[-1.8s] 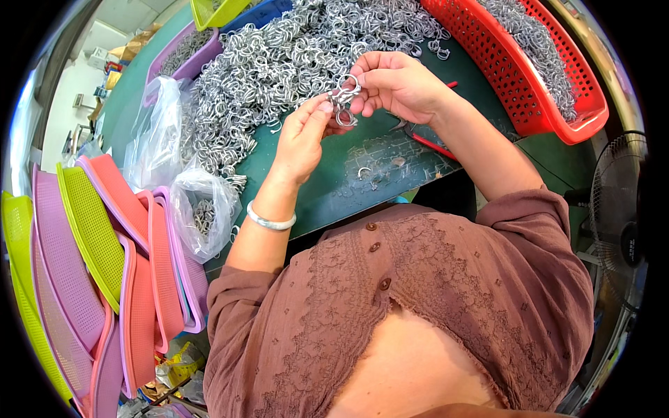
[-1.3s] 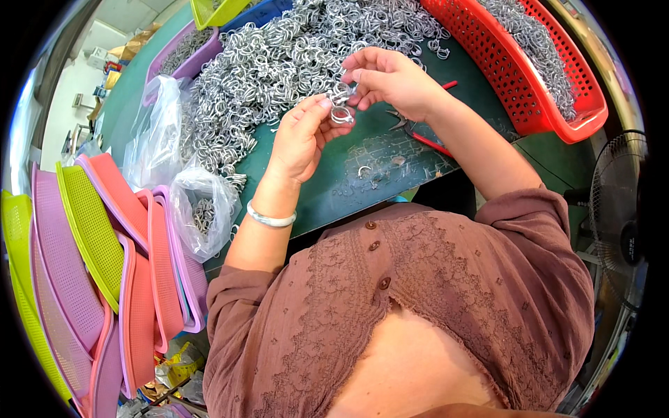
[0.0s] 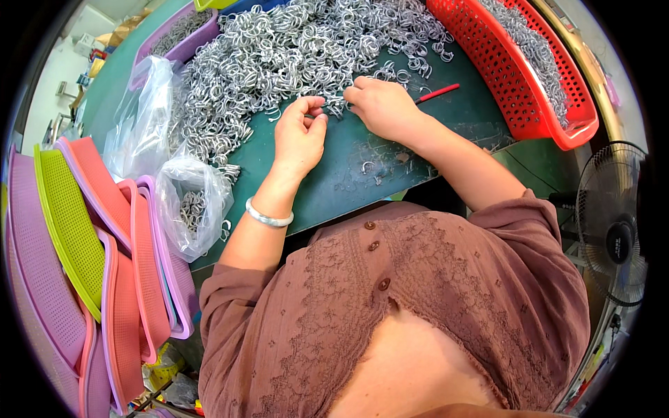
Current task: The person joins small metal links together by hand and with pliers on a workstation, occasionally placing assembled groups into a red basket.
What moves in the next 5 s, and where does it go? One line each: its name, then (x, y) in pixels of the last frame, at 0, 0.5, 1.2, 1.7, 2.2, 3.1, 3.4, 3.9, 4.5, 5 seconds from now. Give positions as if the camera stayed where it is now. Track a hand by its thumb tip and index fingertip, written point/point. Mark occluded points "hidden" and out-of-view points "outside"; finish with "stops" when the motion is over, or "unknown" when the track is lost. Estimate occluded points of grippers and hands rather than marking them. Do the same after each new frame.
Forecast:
tangled cluster of metal links: (336, 104) (354, 109) (337, 114) (349, 107) (341, 115) (340, 116) (344, 115) (344, 121) (342, 121) (327, 113)
left hand: (324, 117)/(320, 103) (348, 132)/(344, 104) (319, 101)/(339, 116) (338, 119)/(338, 102) (339, 121)/(332, 107) (335, 116)/(338, 104) (343, 128)/(341, 110) (349, 129)/(345, 119) unknown
right hand: (358, 107)/(354, 99) (355, 88)/(359, 89) (355, 115)/(351, 104) (357, 98)/(352, 100) (356, 104)/(356, 110) (354, 102)/(350, 106) (356, 100)/(351, 103) (351, 103)/(354, 110) (349, 103)/(357, 111) (340, 103)/(333, 97)

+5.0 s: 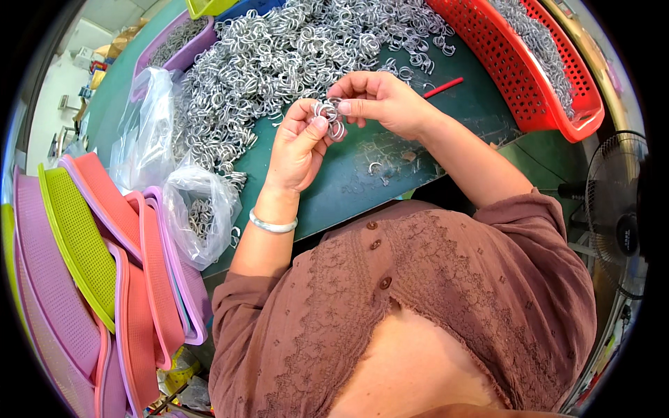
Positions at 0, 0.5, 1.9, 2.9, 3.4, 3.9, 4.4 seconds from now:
tangled cluster of metal links: (329, 116) (328, 109) (325, 113) (340, 114) (340, 116) (339, 120) (338, 127)
left hand: (322, 117)/(323, 110) (313, 114)/(307, 103) (320, 118)/(313, 100) (333, 129)/(329, 110) (338, 131)/(334, 126) (332, 122)/(334, 118) (331, 120)/(331, 116)
right hand: (342, 105)/(335, 99) (335, 102)/(333, 101) (349, 120)/(346, 110) (348, 104)/(340, 99) (346, 108)/(341, 102) stops

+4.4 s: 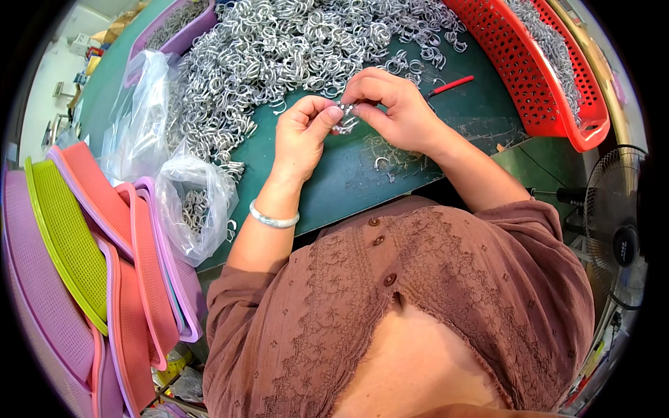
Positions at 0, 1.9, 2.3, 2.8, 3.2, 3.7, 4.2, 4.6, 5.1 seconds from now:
tangled cluster of metal links: (345, 118) (340, 123) (336, 119) (338, 116) (339, 116) (330, 115) (331, 119) (332, 121) (338, 119)
left hand: (338, 111)/(338, 107) (327, 116)/(335, 117) stops
right hand: (358, 102)/(351, 94) (351, 108)/(343, 102) (351, 106)/(345, 98) (348, 102)/(344, 94) (348, 104)/(345, 100) (350, 96)/(328, 82) (340, 115)/(327, 102) (344, 113)/(335, 101) (345, 104)/(336, 101)

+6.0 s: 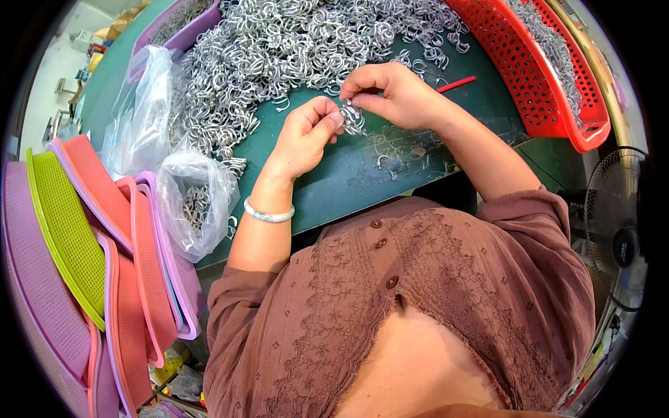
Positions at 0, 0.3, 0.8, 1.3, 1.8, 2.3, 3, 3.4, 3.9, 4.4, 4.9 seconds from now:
left hand: (341, 115)/(342, 121) (338, 114)/(340, 119) (340, 113)/(342, 120) (343, 115)/(348, 117) (342, 113)/(346, 118) (343, 107)/(349, 95) (346, 112)/(355, 103) (345, 112)/(349, 107) stops
right hand: (356, 102)/(348, 97) (357, 98)/(349, 92) (361, 97)/(357, 94) (364, 101)/(366, 97) (363, 102)/(358, 98) (362, 96)/(359, 94) (360, 99)/(358, 94) (362, 101)/(355, 98) (363, 97)/(359, 98) (359, 97)/(350, 95) (361, 96)/(351, 96)

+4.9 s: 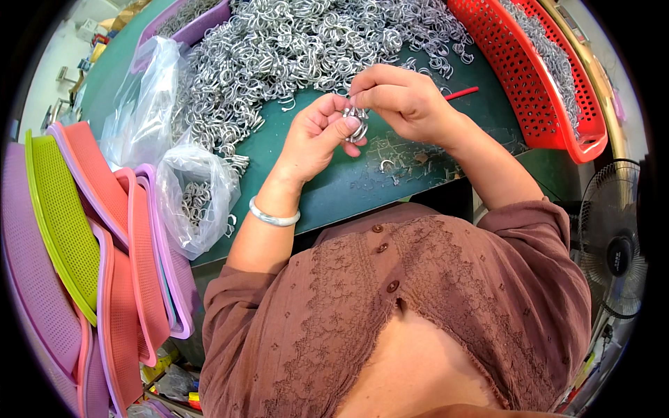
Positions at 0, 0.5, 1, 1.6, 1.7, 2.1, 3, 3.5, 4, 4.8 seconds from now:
tangled cluster of metal links: (355, 121) (359, 113) (359, 116) (343, 115) (342, 112) (348, 116) (341, 100) (342, 100) (341, 100) (308, 91)
small curved metal link piece: hidden hidden hidden (368, 89) (376, 92) (372, 130) stops
left hand: (354, 115)/(358, 111) (355, 116)/(362, 99) (354, 114)/(361, 110) (340, 103)/(350, 107) (338, 101)/(349, 106) (338, 105)/(358, 106) (346, 107)/(349, 97) (346, 111)/(355, 111) (331, 107)/(355, 114) (320, 95)/(332, 85)
right hand: (370, 100)/(360, 100) (367, 93)/(361, 89) (370, 92)/(362, 88) (380, 78)/(372, 75) (386, 84)/(379, 80) (379, 108)/(370, 97) (360, 89)/(357, 91) (362, 94)/(364, 90) (356, 98)/(363, 90) (370, 102)/(371, 99)

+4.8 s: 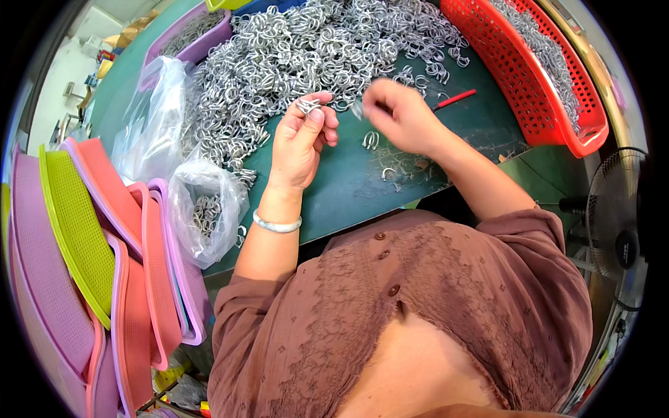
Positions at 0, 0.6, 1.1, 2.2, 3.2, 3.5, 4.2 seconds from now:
tangled cluster of metal links: (308, 106) (339, 118) (341, 111) (343, 114) (336, 108) (335, 108) (338, 117)
small curved metal link piece: (358, 109) (362, 154) stops
left hand: (320, 109)/(331, 99) (349, 128)/(342, 111) (341, 122)/(341, 114) (334, 115)/(339, 110) (327, 111)/(331, 103) (329, 113)/(329, 105) (335, 123)/(328, 115)
right hand: (369, 113)/(369, 110) (347, 112)/(342, 108) (357, 101)/(349, 99) (355, 107)/(348, 107) (353, 102)/(352, 100) (352, 102)/(347, 100) (345, 110)/(343, 117)

